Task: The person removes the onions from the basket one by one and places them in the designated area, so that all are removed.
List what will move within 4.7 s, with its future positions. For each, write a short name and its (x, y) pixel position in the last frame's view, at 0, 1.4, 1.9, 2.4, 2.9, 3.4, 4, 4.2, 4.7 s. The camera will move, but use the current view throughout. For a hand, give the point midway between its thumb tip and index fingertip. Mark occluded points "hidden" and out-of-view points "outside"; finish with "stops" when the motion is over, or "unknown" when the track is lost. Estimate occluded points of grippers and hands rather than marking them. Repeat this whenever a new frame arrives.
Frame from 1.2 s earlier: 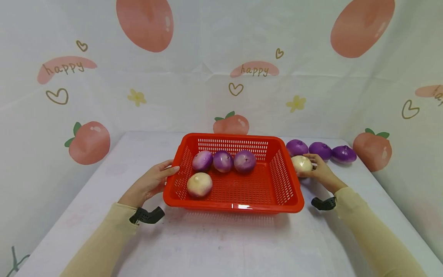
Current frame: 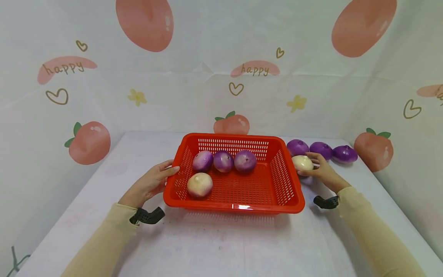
white and purple onion: (245, 161) (245, 161) (245, 161) (244, 165) (244, 164) (254, 130) (312, 112) (325, 124) (332, 152)
right hand: (303, 162) (246, 139) (239, 153) (238, 166) (238, 165) (253, 126) (315, 110) (329, 123) (335, 150)

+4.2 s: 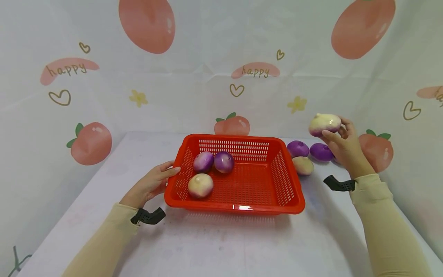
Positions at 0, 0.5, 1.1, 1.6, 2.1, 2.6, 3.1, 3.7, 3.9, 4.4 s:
white and purple onion: (325, 125) (332, 153) (333, 167) (329, 169) (327, 170) stops
right hand: (329, 124) (335, 151) (335, 166) (330, 167) (329, 170) (328, 170) (327, 170) (326, 169) (329, 168) (327, 146)

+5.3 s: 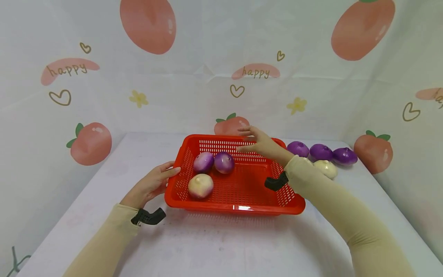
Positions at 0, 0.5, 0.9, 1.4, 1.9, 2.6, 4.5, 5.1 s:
white and purple onion: (224, 162) (224, 162) (224, 164) (223, 167) (225, 169) (257, 118) (356, 169) (352, 173)
right hand: (236, 140) (222, 157) (219, 163) (219, 168) (221, 168) (256, 116) (350, 170) (355, 173)

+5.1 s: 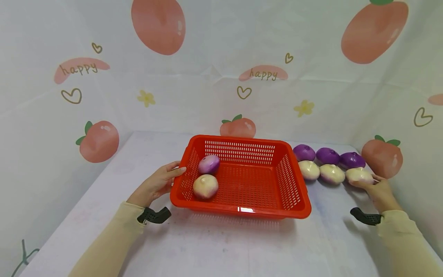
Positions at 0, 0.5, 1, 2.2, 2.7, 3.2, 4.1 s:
right hand: (363, 178) (362, 179) (364, 179) (361, 178) (366, 177) (345, 123) (218, 148)

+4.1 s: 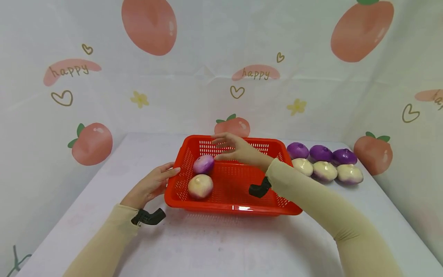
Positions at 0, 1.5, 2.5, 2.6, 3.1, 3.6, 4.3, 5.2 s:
white and purple onion: (201, 186) (203, 183) (286, 123) (296, 125) (317, 152) (313, 180) (308, 189) (308, 189)
right hand: (212, 148) (197, 185) (283, 123) (293, 123) (317, 150) (314, 178) (307, 189) (308, 188)

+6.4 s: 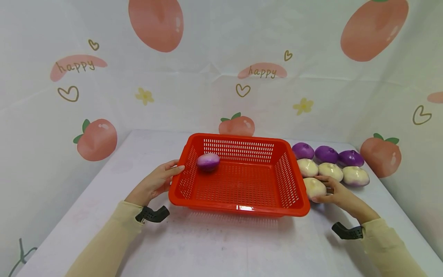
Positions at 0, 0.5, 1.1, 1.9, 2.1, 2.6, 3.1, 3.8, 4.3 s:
white and purple onion: (208, 162) (208, 162) (208, 162) (208, 162) (208, 162) (207, 162) (208, 163) (213, 164) (228, 141)
right hand: (314, 189) (319, 180) (290, 141) (209, 147) (205, 152) (203, 156) (204, 162) (209, 167) (222, 142)

